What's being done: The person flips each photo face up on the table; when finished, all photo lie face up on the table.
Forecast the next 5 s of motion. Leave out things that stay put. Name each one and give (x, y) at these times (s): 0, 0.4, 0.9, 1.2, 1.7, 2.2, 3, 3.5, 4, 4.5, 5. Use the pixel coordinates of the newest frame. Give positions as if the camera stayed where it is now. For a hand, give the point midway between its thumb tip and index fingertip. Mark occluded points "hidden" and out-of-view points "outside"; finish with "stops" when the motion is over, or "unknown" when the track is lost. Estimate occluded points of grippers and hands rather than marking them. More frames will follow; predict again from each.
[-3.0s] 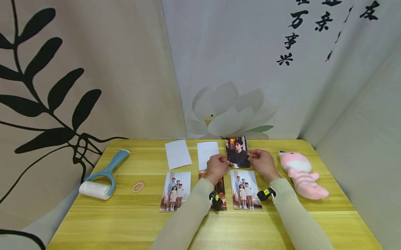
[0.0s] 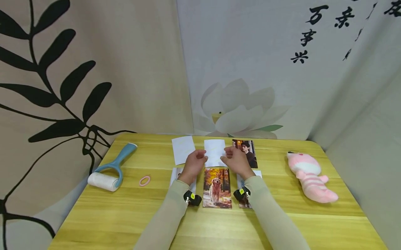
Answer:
close-up photo of a man in a white shirt: (215, 153) (215, 152) (215, 152) (215, 152) (215, 151) (214, 147) (214, 143) (217, 140) (218, 142) (217, 145) (220, 148)
left hand: (203, 154) (203, 154) (202, 154) (201, 154) (204, 154) (205, 151) (210, 148) (216, 150) (219, 154) (216, 153) (209, 152)
right hand: (219, 153) (215, 159) (216, 159) (216, 159) (215, 158) (213, 155) (212, 148) (214, 145) (215, 148) (215, 148) (221, 151)

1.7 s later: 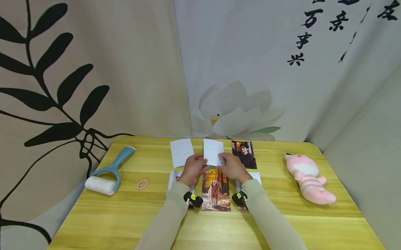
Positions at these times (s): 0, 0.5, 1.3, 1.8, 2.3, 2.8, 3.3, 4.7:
close-up photo of a man in a white shirt: (214, 153) (213, 149) (212, 145) (215, 142) (216, 144) (215, 147) (218, 150) (215, 151)
left hand: (202, 156) (203, 154) (208, 151) (215, 152) (217, 156) (214, 155) (208, 154) (201, 156)
right hand: (214, 161) (211, 157) (210, 151) (212, 147) (213, 150) (213, 151) (219, 153) (221, 153)

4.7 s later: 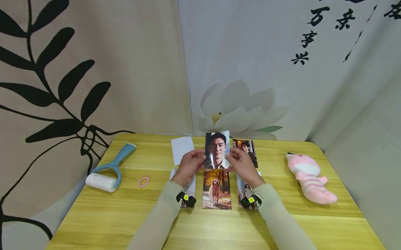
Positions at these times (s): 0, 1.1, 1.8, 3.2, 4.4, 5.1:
left hand: (202, 154) (202, 151) (202, 152) (182, 150) (172, 151) (172, 152)
right hand: (223, 151) (224, 149) (223, 153) (206, 148) (187, 152) (185, 158)

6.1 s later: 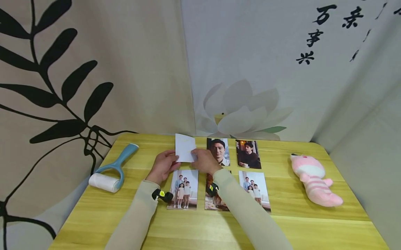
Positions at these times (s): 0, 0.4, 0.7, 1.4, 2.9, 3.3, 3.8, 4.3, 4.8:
photo of a dog in autumn leaves: (185, 149) (185, 146) (186, 144) (195, 140) (194, 145) (194, 146) (193, 147) (188, 144) (188, 146)
left hand: (174, 153) (175, 149) (179, 148) (192, 150) (185, 150) (177, 150) (176, 153) (172, 152) (173, 152)
right hand: (187, 158) (187, 157) (186, 156) (191, 146) (195, 149) (198, 154) stops

